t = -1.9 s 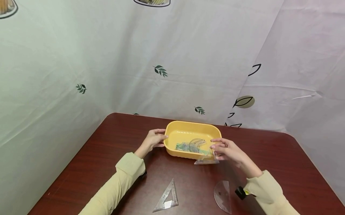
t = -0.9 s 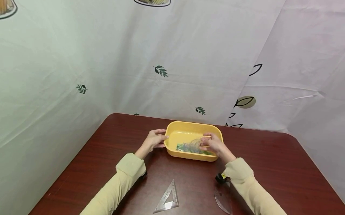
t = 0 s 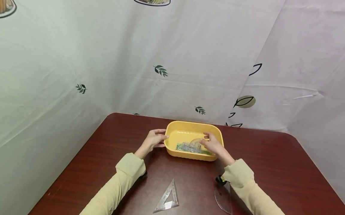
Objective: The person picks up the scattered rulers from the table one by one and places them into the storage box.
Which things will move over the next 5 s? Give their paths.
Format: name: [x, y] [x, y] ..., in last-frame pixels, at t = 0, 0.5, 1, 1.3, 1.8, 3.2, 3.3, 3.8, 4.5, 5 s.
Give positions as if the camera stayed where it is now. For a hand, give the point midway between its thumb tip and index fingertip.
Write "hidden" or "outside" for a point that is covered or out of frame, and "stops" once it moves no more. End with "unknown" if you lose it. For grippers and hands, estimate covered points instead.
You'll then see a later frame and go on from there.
clear plastic set square: [169, 198] [169, 198] [169, 198] [169, 198] [169, 198] [169, 198] [169, 198] [170, 197] [171, 192] [177, 175]
right hand: [200, 138] [194, 141] [182, 157] [177, 168] [172, 182] [170, 194] [170, 194] [170, 191] [174, 182] [180, 166]

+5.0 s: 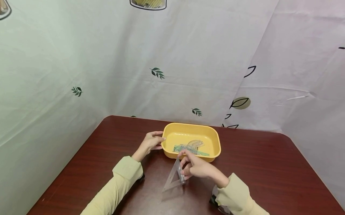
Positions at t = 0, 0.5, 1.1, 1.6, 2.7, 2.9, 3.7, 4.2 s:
clear plastic set square: [175, 176] [185, 157] [189, 147] [188, 148] hidden hidden hidden hidden
right hand: [178, 167] [189, 150] [195, 141] [194, 143] [196, 147] [199, 151] [215, 168] [221, 186]

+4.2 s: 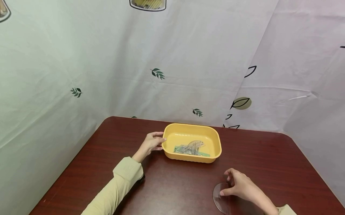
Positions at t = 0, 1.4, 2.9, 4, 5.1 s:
clear plastic protractor: [221, 199] [221, 198] [225, 195] [228, 191] [202, 141]
right hand: [222, 187] [218, 200] [225, 198] [227, 185] [206, 139]

